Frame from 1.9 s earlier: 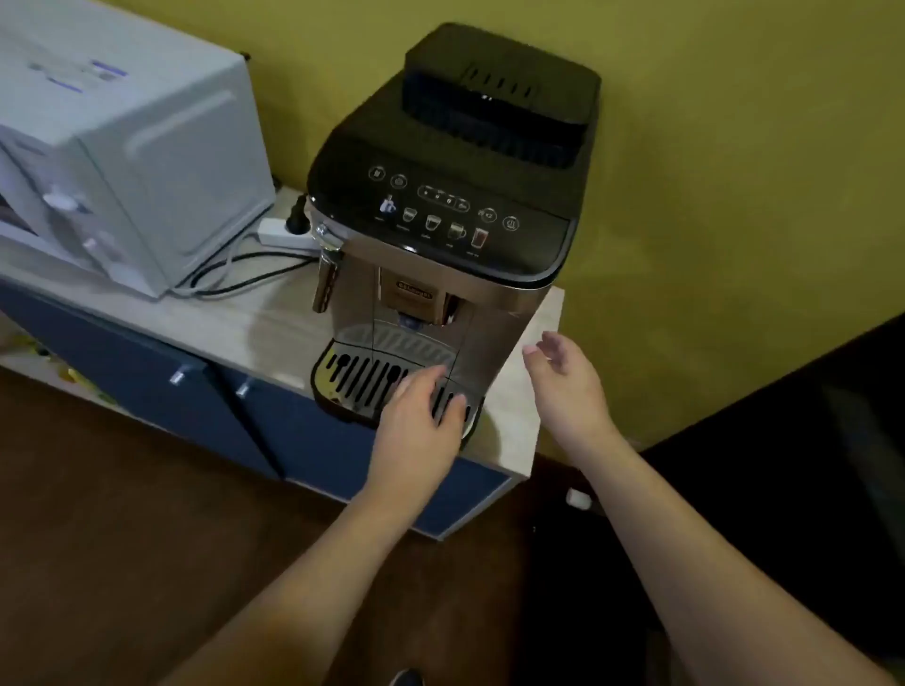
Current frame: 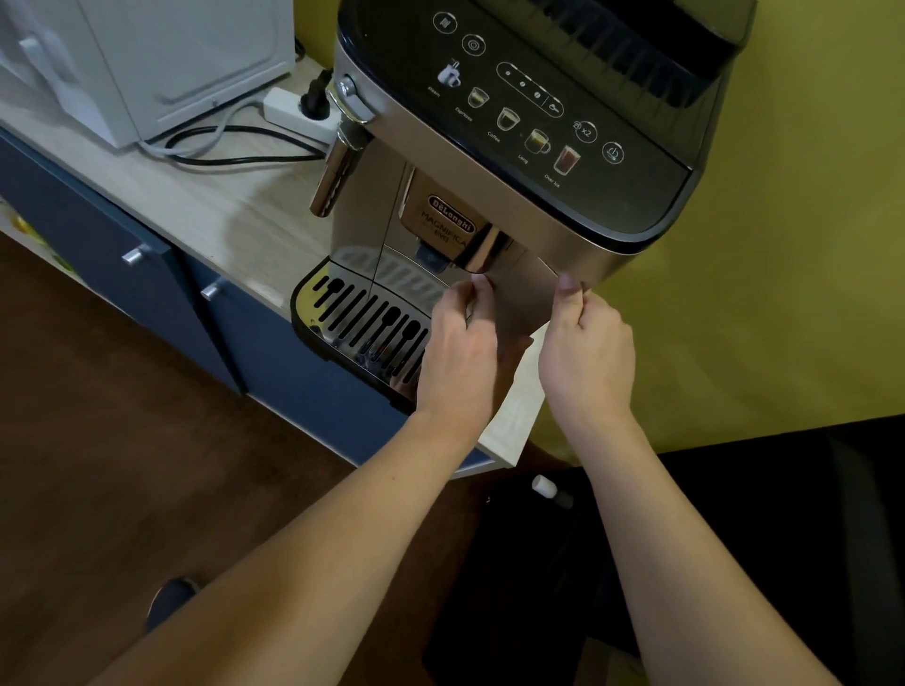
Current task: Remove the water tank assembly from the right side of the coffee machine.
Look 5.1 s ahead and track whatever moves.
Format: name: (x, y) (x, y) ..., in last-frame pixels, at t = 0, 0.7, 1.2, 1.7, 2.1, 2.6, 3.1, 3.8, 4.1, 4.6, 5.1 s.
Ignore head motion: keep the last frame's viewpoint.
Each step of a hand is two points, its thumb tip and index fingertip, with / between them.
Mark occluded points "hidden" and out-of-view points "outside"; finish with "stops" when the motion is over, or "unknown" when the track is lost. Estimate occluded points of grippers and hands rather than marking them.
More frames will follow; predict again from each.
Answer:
clear water tank with silver front: (520, 311) (523, 335) (521, 341) (498, 380) (478, 435) (546, 520) (617, 346) (633, 289) (547, 390) stops
long clear plastic tank lid: hidden (548, 289) (541, 301) (536, 332) (521, 385) (620, 482) (680, 286) (685, 258) (639, 250) outside hidden
right hand: (574, 277)/(546, 310) (557, 319)/(532, 371) (550, 306)/(541, 318) (523, 356)/(514, 359) (495, 432)/(485, 447) (564, 544)/(553, 553) (647, 347)/(629, 329) (676, 295)/(669, 262) (649, 289)/(629, 251) (891, 169)/outside unknown

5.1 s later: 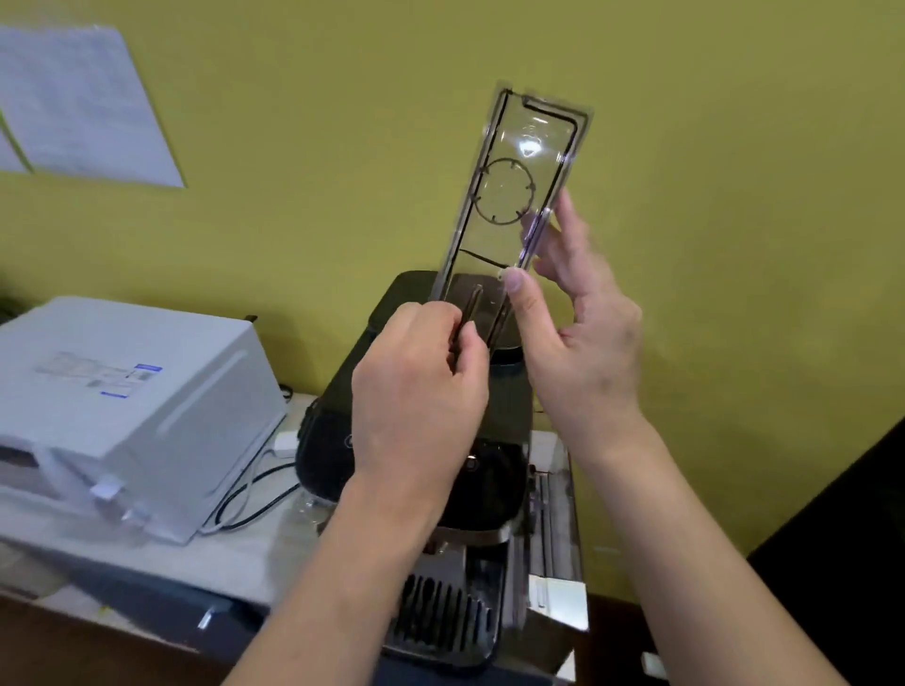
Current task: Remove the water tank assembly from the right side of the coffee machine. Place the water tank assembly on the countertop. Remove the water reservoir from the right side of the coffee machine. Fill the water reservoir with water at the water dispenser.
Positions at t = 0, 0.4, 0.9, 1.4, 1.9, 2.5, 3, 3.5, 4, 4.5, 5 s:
clear water tank with silver front: (554, 566) (554, 566) (554, 566) (554, 566) (557, 550) (537, 524) (603, 588) outside outside outside outside
long clear plastic tank lid: (501, 233) (174, 383) (294, 509) (272, 540) stops
left hand: (462, 325)/(459, 328) (151, 423)/(150, 434) (261, 523)/(264, 530) (287, 549)/(275, 559) (538, 622)/(504, 578) (564, 606)/(512, 567) outside/(532, 598) outside unknown
right hand: (515, 273)/(570, 199) (184, 416)/(204, 348) (282, 550)/(298, 512) (303, 586)/(311, 550) (618, 626)/(600, 591) (575, 535)/(517, 498) (612, 660)/(585, 569) outside outside unknown

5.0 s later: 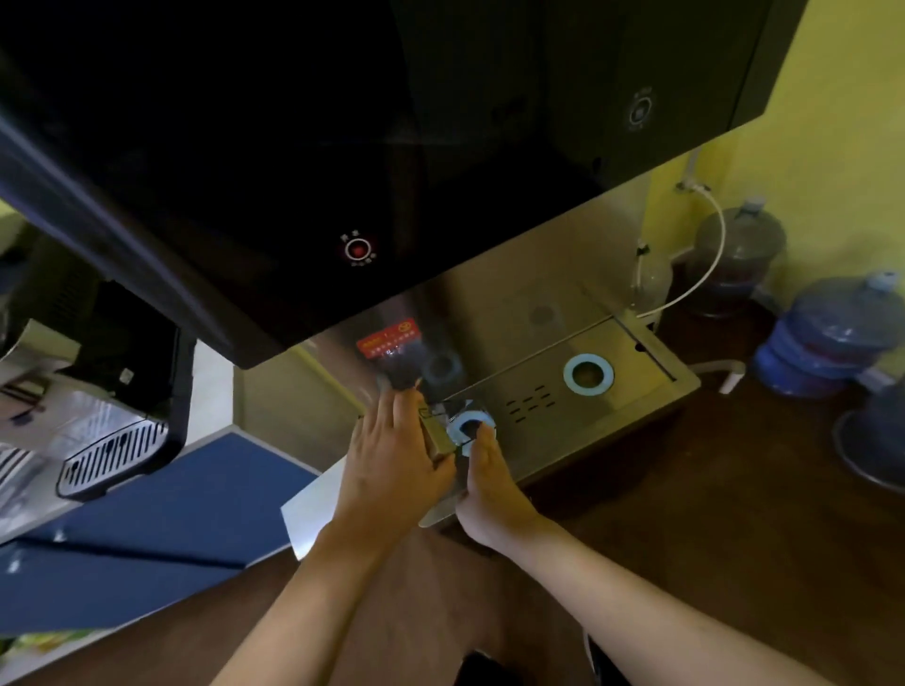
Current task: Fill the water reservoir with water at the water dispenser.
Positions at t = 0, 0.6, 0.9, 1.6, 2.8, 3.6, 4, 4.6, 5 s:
clear water tank with silver front: (441, 441) (443, 448) (451, 440) (462, 433) (582, 305) (575, 283) stops
left hand: (457, 451)/(423, 394) (454, 451)/(442, 406) (462, 441)/(457, 398) (476, 431)/(460, 391) (564, 321)/(494, 302) (555, 292)/(480, 269) (556, 293)/(479, 275) stops
right hand: (457, 485)/(486, 429) (456, 494)/(459, 435) (458, 500)/(459, 415) (483, 462)/(491, 412) (682, 214)/(689, 109) (652, 220)/(656, 101) stops

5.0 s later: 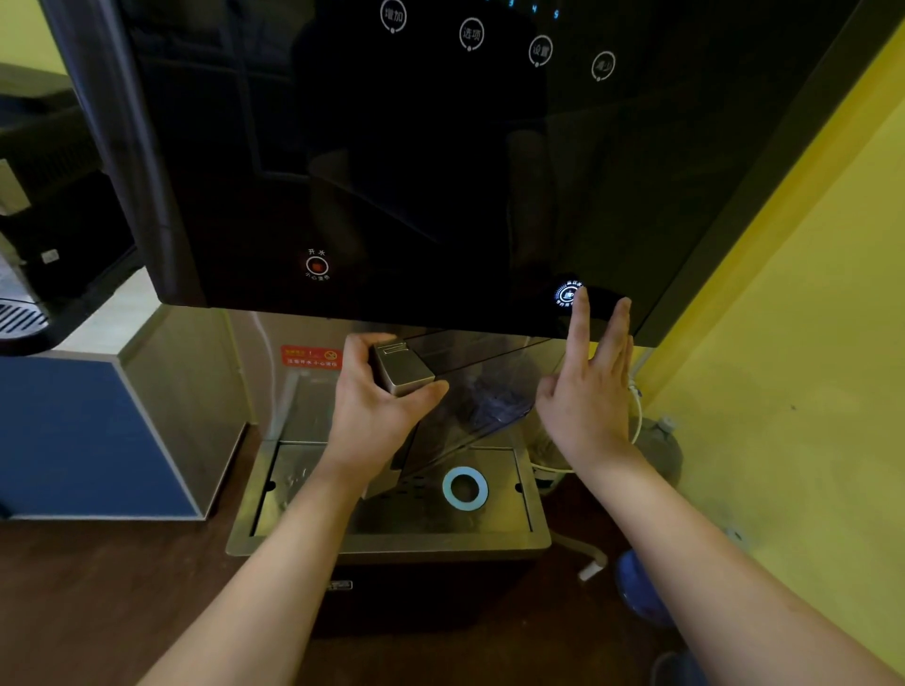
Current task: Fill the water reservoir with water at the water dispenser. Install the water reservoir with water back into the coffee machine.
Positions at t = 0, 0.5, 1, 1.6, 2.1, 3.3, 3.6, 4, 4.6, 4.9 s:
clear water tank with silver front: (467, 393) (467, 393) (468, 394) (452, 406) (327, 444) (28, 298) (65, 254) (115, 244) (104, 240) (71, 289)
left hand: (443, 386)/(397, 340) (446, 387)/(397, 339) (446, 386)/(400, 341) (425, 406)/(386, 352) (243, 447)/(206, 400) outside outside (62, 245)/(23, 236) (54, 259)/(33, 245) outside
right hand: (549, 375)/(581, 293) (551, 375)/(583, 294) (552, 380)/(583, 297) (502, 400)/(503, 350) (328, 445)/(320, 357) (24, 292)/outside (67, 244)/(31, 222) (123, 218)/(86, 209) (103, 232)/(82, 187) outside

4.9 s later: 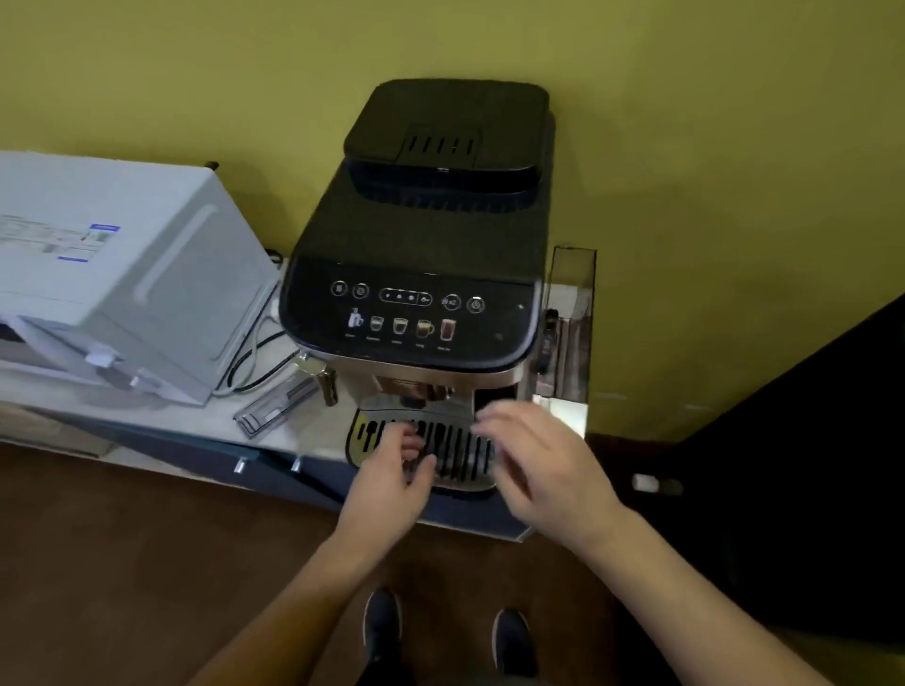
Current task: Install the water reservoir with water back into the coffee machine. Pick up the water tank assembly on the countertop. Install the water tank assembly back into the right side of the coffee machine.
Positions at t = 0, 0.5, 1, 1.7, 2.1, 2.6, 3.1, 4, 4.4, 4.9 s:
clear water tank with silver front: (567, 347) (567, 347) (567, 347) (567, 347) (567, 347) (567, 347) (567, 347) (595, 334) (645, 396) (472, 665)
long clear plastic tank lid: (279, 402) (294, 382) (271, 336) outside (782, 104) (573, 291) (570, 310) (565, 313) (613, 345) (517, 493)
left hand: (434, 457)/(420, 425) (236, 416)/(227, 386) (240, 412)/(226, 381) (350, 208)/(292, 132) (662, 291)/(602, 188) (608, 376)/(544, 335) (589, 390)/(531, 357) (583, 391)/(540, 332) (620, 468)/(564, 390) outside/(430, 579)
right hand: (494, 452)/(476, 424) (287, 416)/(285, 417) (242, 364)/(247, 370) (312, 85)/(319, 86) (777, 140)/(779, 153) (593, 295)/(593, 309) (589, 317)/(593, 322) (579, 310)/(571, 308) (631, 347)/(620, 332) (531, 519)/(524, 495)

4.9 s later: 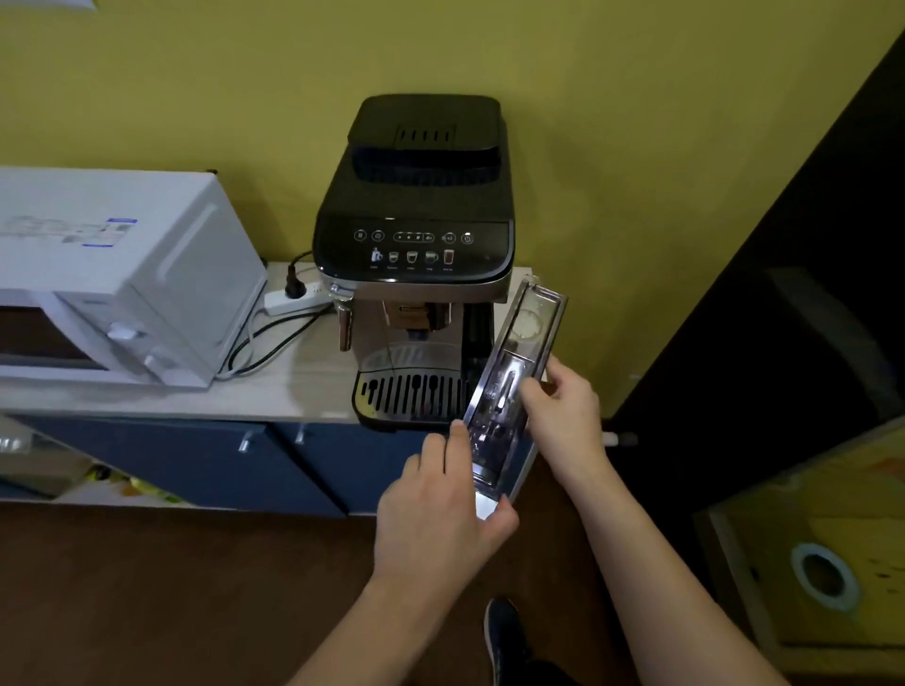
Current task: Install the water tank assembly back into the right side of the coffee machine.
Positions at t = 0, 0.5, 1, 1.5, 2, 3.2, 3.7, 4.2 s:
clear water tank with silver front: (506, 417) (477, 431) (482, 407) (482, 385) (483, 394) (481, 388) (481, 381) (482, 365)
long clear plastic tank lid: (511, 382) (483, 406) (490, 383) (491, 364) (492, 368) (494, 365) (493, 352) (490, 332)
left hand: (506, 504)/(455, 438) (514, 496)/(457, 442) (523, 453)/(470, 416) (519, 421)/(474, 392) (526, 424)/(479, 398) (529, 428)/(483, 407) (521, 398)/(481, 383) (514, 359)/(473, 340)
right hand: (525, 382)/(517, 374) (489, 394)/(477, 395) (500, 362)/(494, 366) (496, 337)/(489, 332) (494, 342)/(485, 335) (495, 343)/(483, 338) (494, 336)/(485, 316) (494, 312)/(484, 301)

